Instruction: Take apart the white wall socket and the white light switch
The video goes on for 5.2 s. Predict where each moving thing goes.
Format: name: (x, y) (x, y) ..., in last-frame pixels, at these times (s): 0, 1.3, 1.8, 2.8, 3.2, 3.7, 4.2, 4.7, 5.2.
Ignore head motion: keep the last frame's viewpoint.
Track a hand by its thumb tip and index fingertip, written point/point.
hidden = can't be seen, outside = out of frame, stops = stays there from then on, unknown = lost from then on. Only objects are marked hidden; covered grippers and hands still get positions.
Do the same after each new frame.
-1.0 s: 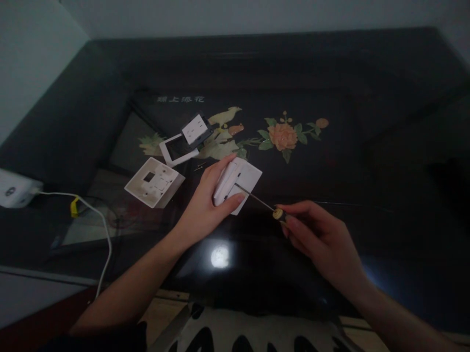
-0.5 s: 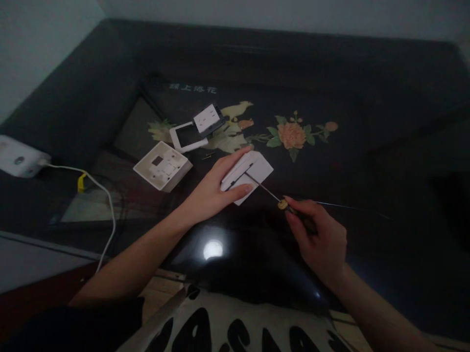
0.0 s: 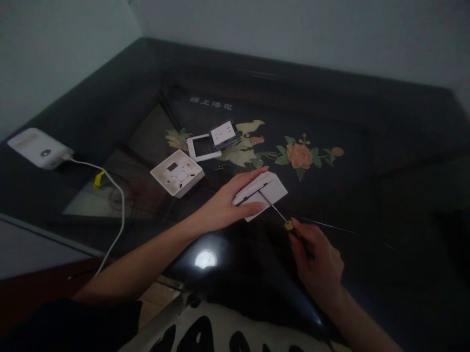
screwdriver with black and yellow handle: (286, 223) (304, 217) (317, 214) (304, 213) (282, 200) (288, 200) stops
white light switch box: (262, 195) (276, 231) (288, 235) (280, 242) (280, 236) (284, 242) (289, 245) (290, 249) (293, 246)
white light switch cover frame: (250, 188) (266, 223) (276, 224) (266, 233) (267, 228) (270, 232) (273, 236) (273, 240) (276, 241)
left hand: (266, 207)/(267, 169) (279, 254)/(290, 205) (279, 281)/(293, 206) (282, 246)/(295, 212) (284, 243)/(290, 208) (284, 247)/(297, 206) (287, 252)/(304, 210) (287, 254)/(301, 217) (278, 253)/(304, 217)
right hand: (292, 235)/(287, 225) (287, 245)/(289, 201) (304, 233)/(295, 205) (309, 220)/(291, 202) (294, 216)/(282, 198) (296, 235)/(294, 197) (287, 238)/(288, 202) (284, 242)/(292, 204) (284, 244)/(293, 204)

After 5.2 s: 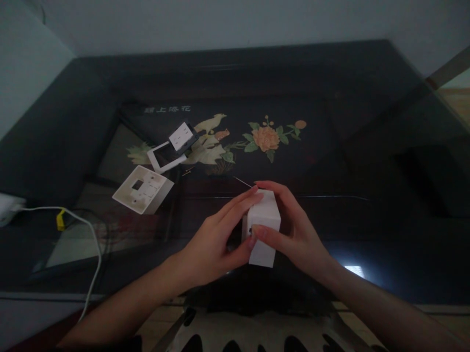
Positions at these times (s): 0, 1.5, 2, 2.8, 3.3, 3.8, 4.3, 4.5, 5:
white light switch box: (262, 227) (254, 229) (260, 229) (263, 225) (266, 220) (266, 222) (265, 222) (263, 224) (272, 220)
white light switch cover frame: (245, 227) (238, 231) (244, 226) hidden hidden hidden hidden hidden (251, 244)
left hand: (252, 238)/(266, 196) (240, 244)/(257, 204) (259, 241)/(261, 184) (280, 243)/(266, 191) (248, 237)/(268, 200) (248, 239)/(266, 193) (249, 236)/(257, 198) (249, 235)/(255, 199) (228, 229)/(240, 200)
right hand: (253, 228)/(257, 186) (243, 228)/(246, 207) (252, 229)/(252, 203) (250, 233)/(254, 209) (250, 226)/(256, 208) (248, 228)/(254, 212) (246, 225)/(249, 213) (245, 225)/(247, 212) (258, 217)/(262, 204)

